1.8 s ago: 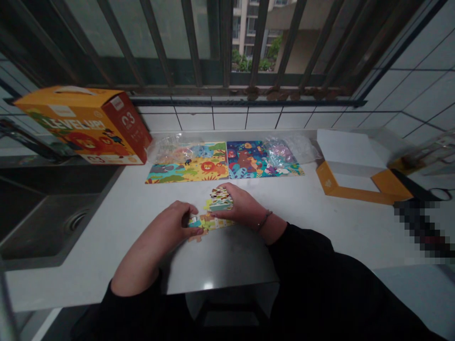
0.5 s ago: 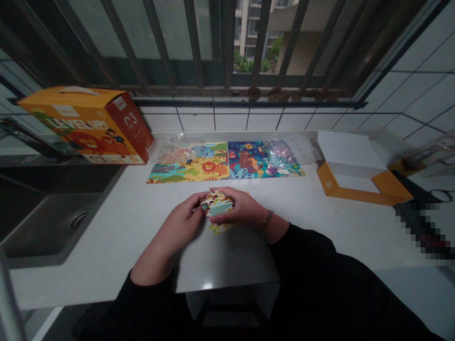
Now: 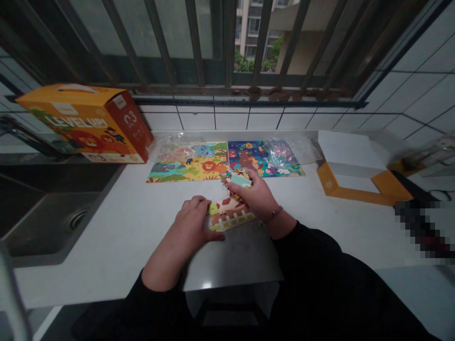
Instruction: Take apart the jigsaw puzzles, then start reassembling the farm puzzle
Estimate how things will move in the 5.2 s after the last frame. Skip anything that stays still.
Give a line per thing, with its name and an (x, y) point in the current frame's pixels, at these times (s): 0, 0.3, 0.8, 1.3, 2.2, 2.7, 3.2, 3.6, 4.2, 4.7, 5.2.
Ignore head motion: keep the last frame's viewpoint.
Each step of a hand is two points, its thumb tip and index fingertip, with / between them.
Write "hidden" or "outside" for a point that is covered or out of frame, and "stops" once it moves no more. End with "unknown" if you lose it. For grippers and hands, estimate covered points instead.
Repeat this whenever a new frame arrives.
farm puzzle pieces: (235, 189) (235, 189) (237, 187) (238, 186) (234, 189) (227, 196) (224, 200) (231, 191) (233, 189) (237, 186) (237, 185)
left hand: (221, 236)/(213, 207) (218, 234)/(211, 207) (208, 211)/(202, 199) (203, 200)/(198, 199) (201, 200)/(194, 200) (216, 209)/(212, 204) (207, 201)/(201, 194) (214, 216)/(204, 201) (211, 215)/(206, 211) (208, 199)/(206, 196) (211, 207)/(200, 199)
right hand: (226, 185)/(236, 173) (227, 184)/(235, 174) (233, 177)/(237, 172) unknown

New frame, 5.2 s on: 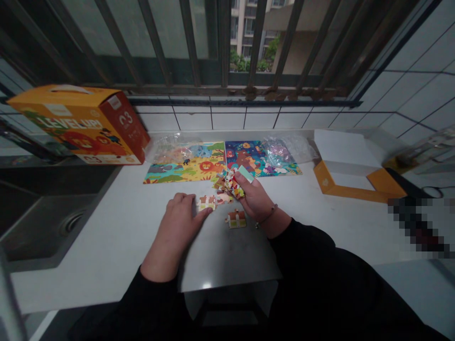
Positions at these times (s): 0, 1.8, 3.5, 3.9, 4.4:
farm puzzle pieces: (234, 185) (238, 181) (243, 195) (253, 188) (343, 167)
left hand: (208, 207)/(198, 200) (229, 223)/(228, 213) (228, 172)/(240, 173) (229, 167)/(239, 173) (245, 176)/(245, 182)
right hand: (234, 172)/(231, 172) (239, 168)/(236, 167) (235, 218)/(236, 176) (244, 203)/(247, 177) (334, 166)/(341, 161)

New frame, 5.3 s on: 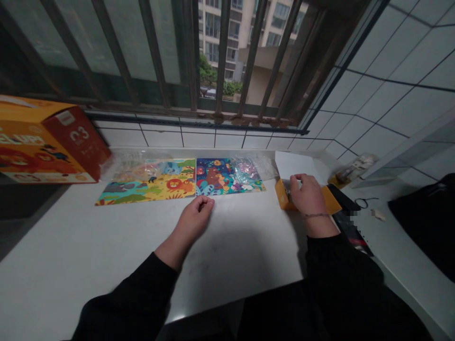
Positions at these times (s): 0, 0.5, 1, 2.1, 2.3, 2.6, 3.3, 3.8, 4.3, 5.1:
farm puzzle pieces: (293, 188) (296, 199) stops
blue forest animal puzzle: (228, 176) (228, 176) (230, 177) (231, 240) (225, 241) (230, 242) (178, 249) (181, 252) (179, 250) (183, 248)
clear plastic bag: (255, 168) (255, 168) (255, 168) (251, 191) (251, 191) (247, 168) stops
left hand: (213, 201)/(211, 207) (200, 199)/(199, 203) (180, 199)/(185, 195) (198, 212)/(202, 205) (210, 253)/(214, 226) (207, 271)/(213, 231) (130, 241)/(130, 245) (135, 224)/(135, 225) (142, 221)/(139, 215) (147, 211)/(151, 207)
right hand: (291, 178)/(291, 180) (225, 185)/(225, 187) (220, 202)/(218, 190) (228, 289)/(218, 262) (249, 230)/(247, 224) (253, 202)/(251, 194) (220, 201)/(226, 204) (220, 199)/(221, 202) stops

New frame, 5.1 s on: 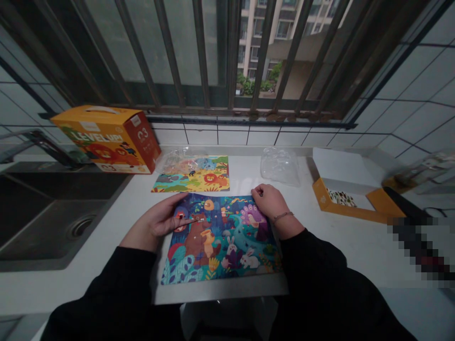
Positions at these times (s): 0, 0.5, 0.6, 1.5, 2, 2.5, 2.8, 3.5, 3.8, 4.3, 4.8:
right hand: (254, 191)/(255, 195) (260, 189)/(262, 195) (264, 189)/(266, 198) (255, 193)/(260, 203) (251, 191)/(246, 194) (250, 190)/(245, 196) (248, 191)/(244, 197) (245, 190)/(245, 193) (244, 188)/(244, 191) (243, 198)/(244, 196) (247, 187)/(248, 187)

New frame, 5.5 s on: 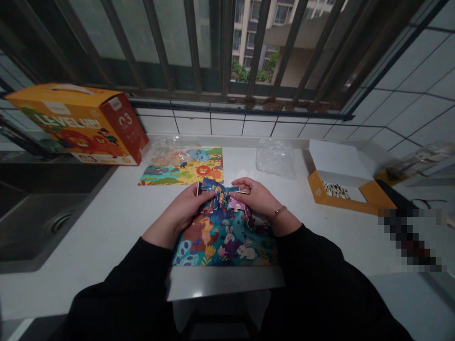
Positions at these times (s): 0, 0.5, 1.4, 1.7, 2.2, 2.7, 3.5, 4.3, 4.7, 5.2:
blue forest animal puzzle: (223, 230) (227, 229) (232, 229) stops
left hand: (220, 194)/(217, 190) (224, 193)/(221, 189) (235, 186)/(232, 185) (225, 181)/(224, 180) (228, 183)/(227, 184) (231, 188)/(230, 185) (230, 186)/(228, 185) (224, 181)/(220, 181) (235, 188)/(233, 184) (233, 185)/(230, 184)
right hand: (230, 195)/(232, 186) (237, 182)/(238, 178) (244, 172)/(244, 172) (235, 185)/(237, 183) (238, 184)/(241, 183) (238, 180)/(240, 180) (247, 176)/(246, 178) (235, 186)/(239, 188) (237, 181)/(241, 182) (246, 171)/(248, 177)

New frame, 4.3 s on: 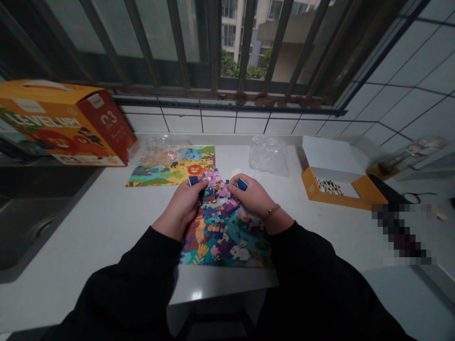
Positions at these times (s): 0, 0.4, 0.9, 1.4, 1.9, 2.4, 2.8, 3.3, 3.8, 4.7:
left hand: (214, 181)/(211, 181) (225, 188)/(224, 184) (223, 184)/(221, 184) (230, 189)/(227, 187) (218, 178)/(217, 176) (224, 186)/(224, 183) (213, 176)/(216, 177) (198, 167)/(209, 169) unknown
right hand: (226, 186)/(231, 188) (228, 180)/(232, 182) (237, 170)/(239, 176) (230, 177)/(235, 180) (228, 178)/(229, 179) (227, 179)/(230, 178) (229, 176)/(231, 178) (224, 181)/(228, 182) (220, 185)/(224, 183) (227, 180)/(231, 177)

